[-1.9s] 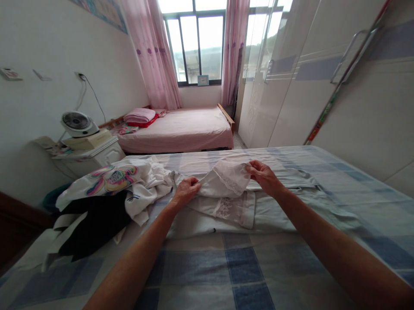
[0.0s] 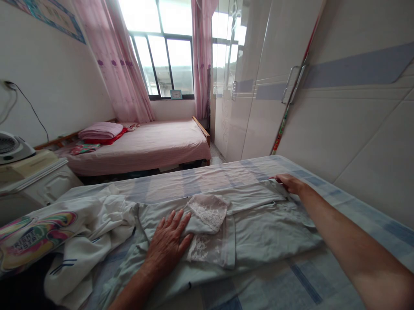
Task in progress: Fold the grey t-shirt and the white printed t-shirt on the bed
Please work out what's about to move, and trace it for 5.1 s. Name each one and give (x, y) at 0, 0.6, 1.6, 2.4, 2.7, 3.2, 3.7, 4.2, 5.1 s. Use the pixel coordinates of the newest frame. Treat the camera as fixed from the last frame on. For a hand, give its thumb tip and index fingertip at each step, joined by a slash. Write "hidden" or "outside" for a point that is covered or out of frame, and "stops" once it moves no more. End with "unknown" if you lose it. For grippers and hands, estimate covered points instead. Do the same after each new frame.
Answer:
grey t-shirt with black lettering: (226, 231) (226, 233) (231, 225) (230, 230) (232, 229) (243, 230) (269, 218) (273, 217) (278, 210)
right hand: (274, 178)/(269, 180) (275, 178)/(271, 178) (261, 195)/(260, 191) (238, 211)/(234, 197) (236, 216)/(232, 197) (246, 200)/(236, 193) (289, 188)/(278, 191) (297, 199)/(290, 184) (269, 229)/(253, 212)

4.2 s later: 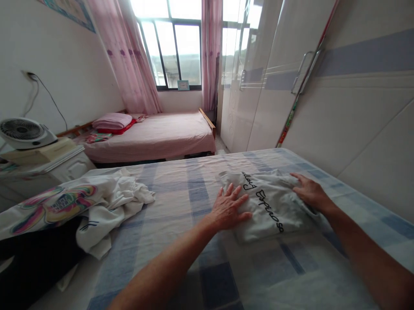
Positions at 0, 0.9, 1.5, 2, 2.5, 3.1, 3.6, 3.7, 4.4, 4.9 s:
grey t-shirt with black lettering: (268, 203) (273, 196) (241, 163) (221, 200) (219, 201) (220, 201) (219, 203) (219, 203) (221, 205) (221, 199)
left hand: (252, 217)/(249, 196) (230, 186)/(237, 183) (205, 131)/(204, 132) (200, 235)/(195, 226) (185, 198)/(188, 202) (190, 182)/(187, 185) (186, 172)/(185, 177) (185, 172)/(184, 172) (213, 202)/(213, 189) (207, 240)/(215, 210)
right hand: (294, 189)/(289, 175) (262, 211)/(248, 197) (270, 123)/(262, 117) (268, 199)/(259, 187) unknown

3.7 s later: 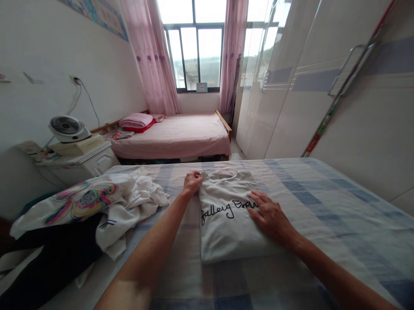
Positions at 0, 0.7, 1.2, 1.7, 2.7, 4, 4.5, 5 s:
grey t-shirt with black lettering: (237, 215) (239, 218) (242, 214) (241, 213) (264, 157) (337, 258) stops
left hand: (202, 176)/(200, 176) (231, 214)/(231, 198) (224, 260)/(234, 226) (206, 241)/(224, 230) (205, 215)/(206, 204) (204, 213)/(205, 202) (196, 184)/(191, 176) (197, 182)/(191, 174)
right hand: (251, 207)/(248, 196) (242, 188)/(242, 179) (289, 235)/(284, 222) (303, 238)/(297, 236) (276, 143)/(281, 139) (379, 219)/(403, 200) (253, 179)/(257, 172) (248, 174)/(252, 168)

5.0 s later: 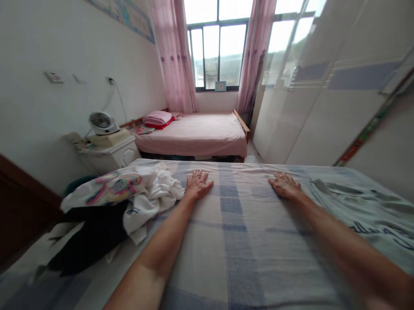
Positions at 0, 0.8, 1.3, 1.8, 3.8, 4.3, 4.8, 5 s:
white t-shirt with colorful bear print: (113, 185) (113, 191) (114, 186) (223, 220) (227, 214) (232, 207) (251, 186) (230, 204)
left hand: (213, 182)/(207, 173) (116, 179)/(110, 182) (110, 165)/(114, 167) (200, 197)/(203, 196) unknown
right hand: (268, 179)/(273, 173) (247, 214)/(245, 201) (247, 214)/(245, 202) (253, 216)/(248, 215) (269, 201)/(267, 201) (290, 181)/(285, 181) (331, 123)/(320, 120) (273, 158)/(271, 154)

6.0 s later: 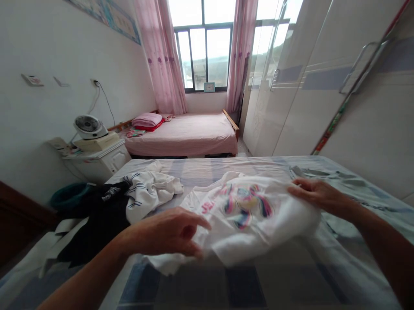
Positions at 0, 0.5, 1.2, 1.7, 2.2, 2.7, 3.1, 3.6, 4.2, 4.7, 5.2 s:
white t-shirt with colorful bear print: (241, 214) (242, 233) (218, 208) (233, 202) (247, 228) (238, 206) (223, 189) (222, 184) (227, 214) stops
left hand: (201, 239)/(206, 227) (218, 191)/(211, 197) (176, 190)/(170, 188) (171, 186)/(170, 183) (190, 183)/(186, 190) (183, 160)/(182, 161) (196, 238)/(204, 216) (188, 194)/(189, 195) (176, 210)/(180, 207) (183, 172)/(177, 181) (194, 194)/(195, 197)
right hand: (288, 189)/(288, 193) (269, 191)/(269, 190) (273, 193)/(276, 200) (307, 170)/(306, 172) (312, 191)/(313, 193) (299, 166)/(299, 166) (284, 193)/(287, 190) (288, 198)/(280, 196) (328, 224)/(315, 218) (264, 168)/(268, 175) (274, 178)/(272, 184)

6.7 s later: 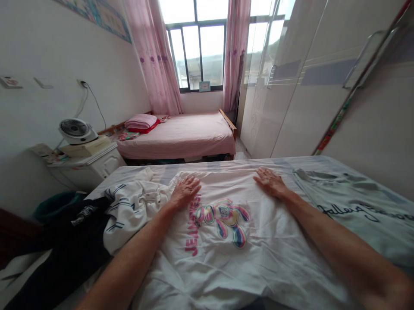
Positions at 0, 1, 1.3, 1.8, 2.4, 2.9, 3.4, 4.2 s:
white t-shirt with colorful bear print: (223, 226) (224, 223) (226, 220) (224, 218) (224, 228) (223, 230) (225, 240) (225, 226)
left hand: (197, 186)/(198, 182) (185, 172)/(184, 174) (161, 165)/(160, 159) (177, 167)/(176, 161) (178, 257)/(187, 235) outside outside (165, 196)/(158, 197)
right hand: (253, 178)/(253, 173) (272, 166)/(267, 164) (295, 164)/(293, 162) (271, 157)/(274, 154) (292, 203)/(291, 196) (331, 293)/(327, 290) (354, 293)/(343, 282) (279, 188)/(280, 183)

